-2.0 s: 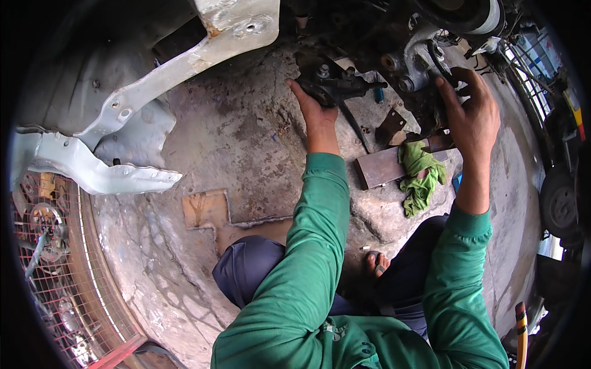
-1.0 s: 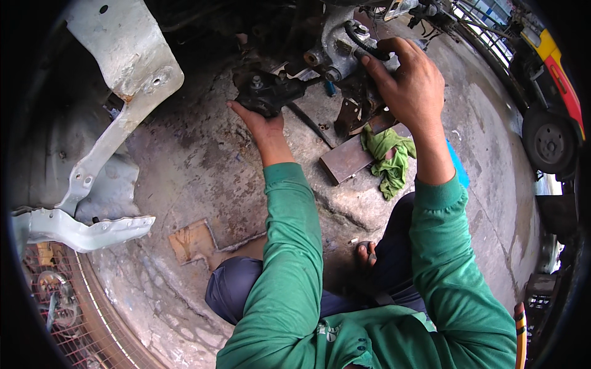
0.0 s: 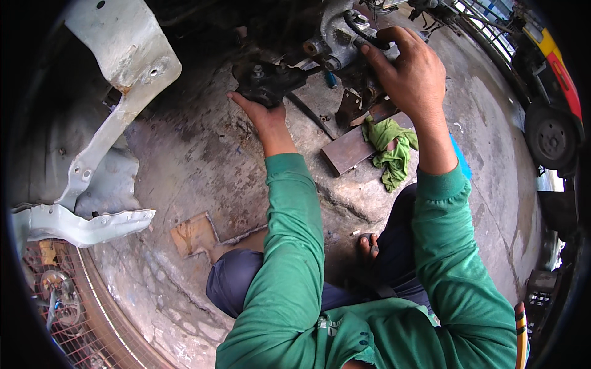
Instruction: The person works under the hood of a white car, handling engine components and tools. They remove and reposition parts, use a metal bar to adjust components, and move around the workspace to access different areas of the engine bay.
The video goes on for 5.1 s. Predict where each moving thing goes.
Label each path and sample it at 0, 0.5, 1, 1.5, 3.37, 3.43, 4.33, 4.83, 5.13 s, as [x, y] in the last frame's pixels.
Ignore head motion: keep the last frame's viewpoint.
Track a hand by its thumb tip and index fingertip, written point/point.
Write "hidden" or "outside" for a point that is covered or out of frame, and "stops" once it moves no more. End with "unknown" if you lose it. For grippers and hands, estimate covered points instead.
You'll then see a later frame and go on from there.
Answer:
dark metal steering gearbox: [268, 81] [275, 81] [281, 76] hidden [281, 79] [282, 79] [276, 89] [266, 94] [268, 94]
left hand: [224, 97]/[245, 72] [231, 97]/[250, 73] [246, 92]/[260, 71] unknown
right hand: [367, 48]/[383, 40] [374, 46]/[389, 34] [375, 44]/[391, 33] [378, 44]/[391, 33] [377, 48]/[388, 38] [377, 48]/[388, 38] [375, 44]/[389, 34] stops

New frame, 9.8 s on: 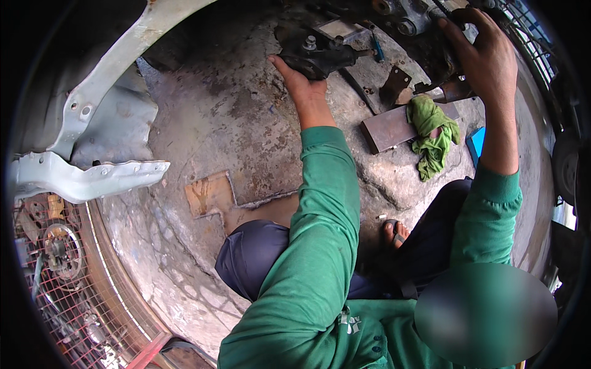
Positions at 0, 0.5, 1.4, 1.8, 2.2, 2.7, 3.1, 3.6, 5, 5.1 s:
dark metal steering gearbox: [314, 54] [319, 55] [317, 153] [325, 182] [337, 147] [345, 103] [342, 55] [328, 49] [326, 42] [326, 39]
left hand: [264, 62]/[287, 43] [274, 57]/[297, 41] [285, 169]/[304, 147] [296, 204]/[312, 178] [308, 165]/[323, 141] [318, 112]/[331, 96] [307, 61]/[325, 49] [296, 49]/[315, 40] [287, 52]/[306, 31] [288, 51]/[308, 30]
right hand: [441, 22]/[456, 14] [449, 20]/[462, 14] [470, 47]/[457, 10] [470, 50]/[465, 24] [467, 49]/[462, 27] [471, 59]/[464, 27] [453, 57]/[461, 34] [445, 32]/[467, 34] [445, 35]/[462, 36] unknown

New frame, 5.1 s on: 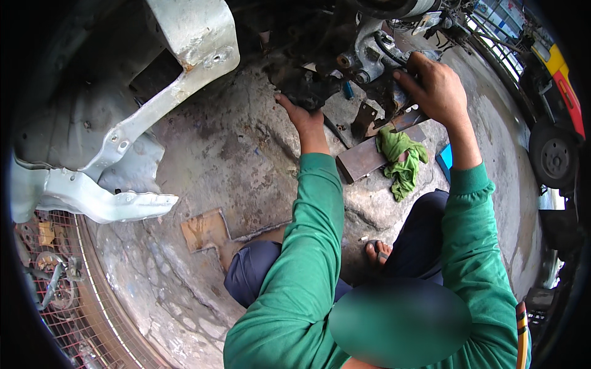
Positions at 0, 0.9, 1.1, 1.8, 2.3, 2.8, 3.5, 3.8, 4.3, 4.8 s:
left hand: [271, 97]/[287, 77] [275, 96]/[291, 75] [274, 95]/[290, 73] [279, 93]/[292, 76] [278, 97]/[292, 78] [280, 96]/[295, 79] [290, 92]/[298, 82] [291, 92]/[299, 81] [281, 97]/[294, 81] [275, 99]/[292, 81]

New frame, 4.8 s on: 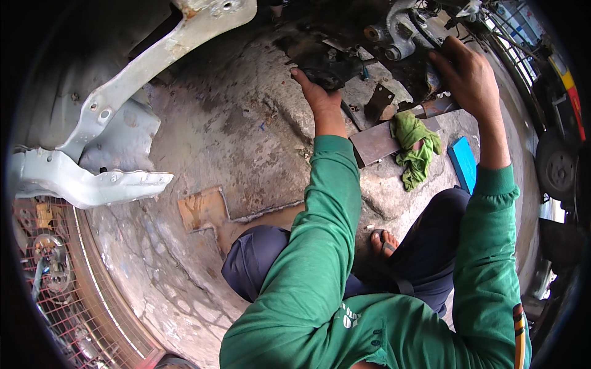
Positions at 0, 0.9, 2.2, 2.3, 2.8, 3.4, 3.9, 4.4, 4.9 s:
left hand: [286, 71]/[305, 54] [286, 72]/[307, 50] [284, 73]/[305, 50] [285, 72]/[305, 50] [283, 74]/[304, 53] [275, 79]/[295, 57] [283, 73]/[304, 51] [281, 76]/[300, 54] unknown

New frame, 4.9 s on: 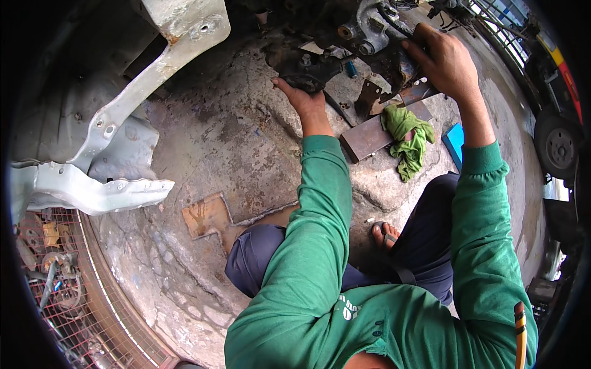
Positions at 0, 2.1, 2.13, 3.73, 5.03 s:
dark metal steering gearbox: hidden [304, 73] [304, 73] [293, 115] [300, 135]
right hand: [407, 43]/[417, 38] [409, 45]/[419, 40] [409, 45]/[419, 41] [405, 48]/[422, 47] [414, 60]/[415, 45]

